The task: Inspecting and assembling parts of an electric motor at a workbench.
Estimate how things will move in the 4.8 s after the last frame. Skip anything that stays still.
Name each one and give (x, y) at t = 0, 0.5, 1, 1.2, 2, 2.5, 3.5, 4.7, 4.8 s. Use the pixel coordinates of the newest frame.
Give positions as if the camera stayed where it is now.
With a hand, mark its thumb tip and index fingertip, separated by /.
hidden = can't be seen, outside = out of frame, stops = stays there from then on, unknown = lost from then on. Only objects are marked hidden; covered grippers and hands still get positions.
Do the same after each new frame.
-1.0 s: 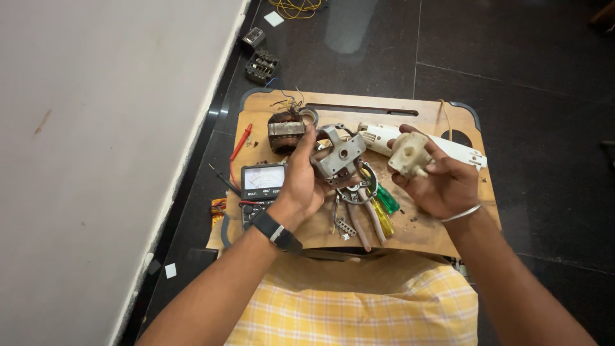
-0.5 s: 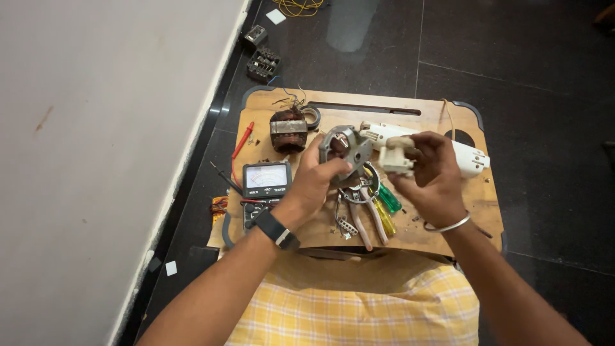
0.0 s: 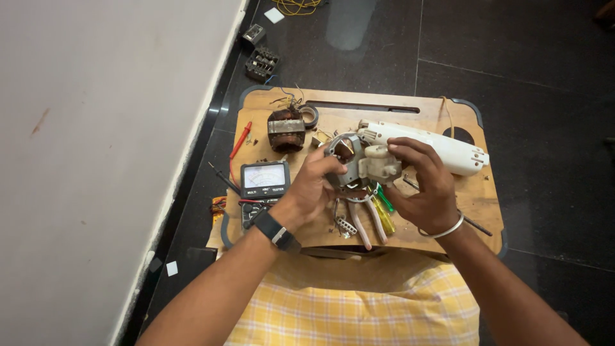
grey metal motor end housing: (345, 161) (349, 152) (351, 152) (350, 154) (347, 161) (322, 141) (326, 135) (353, 163) (353, 163)
cream plastic gearbox: (380, 165) (381, 161) (378, 164) (377, 165) (372, 168) (340, 145) (340, 141) (376, 180) (377, 183)
left hand: (342, 166)/(356, 151) (355, 174)/(352, 142) (355, 176)/(351, 141) (354, 181)/(353, 147) (365, 165)/(358, 154) (327, 132)/(336, 130) (318, 134)/(339, 123) (361, 168)/(368, 153) (363, 172)/(367, 154)
right hand: (381, 182)/(392, 147) (397, 152)/(382, 155) (404, 152)/(381, 161) (399, 156)/(386, 166) (379, 169)/(386, 177) (455, 174)/(459, 170) (412, 209)/(415, 206) (393, 167)/(394, 163) (391, 169)/(395, 166)

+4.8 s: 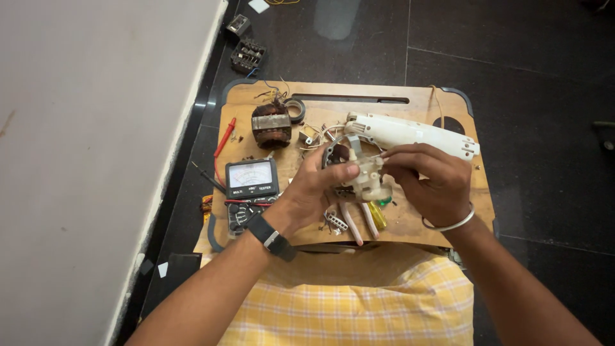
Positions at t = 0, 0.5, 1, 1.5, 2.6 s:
left hand: (353, 169)/(359, 149) (354, 182)/(362, 147) (352, 178)/(362, 149) (341, 161)/(358, 149) (354, 180)/(359, 146)

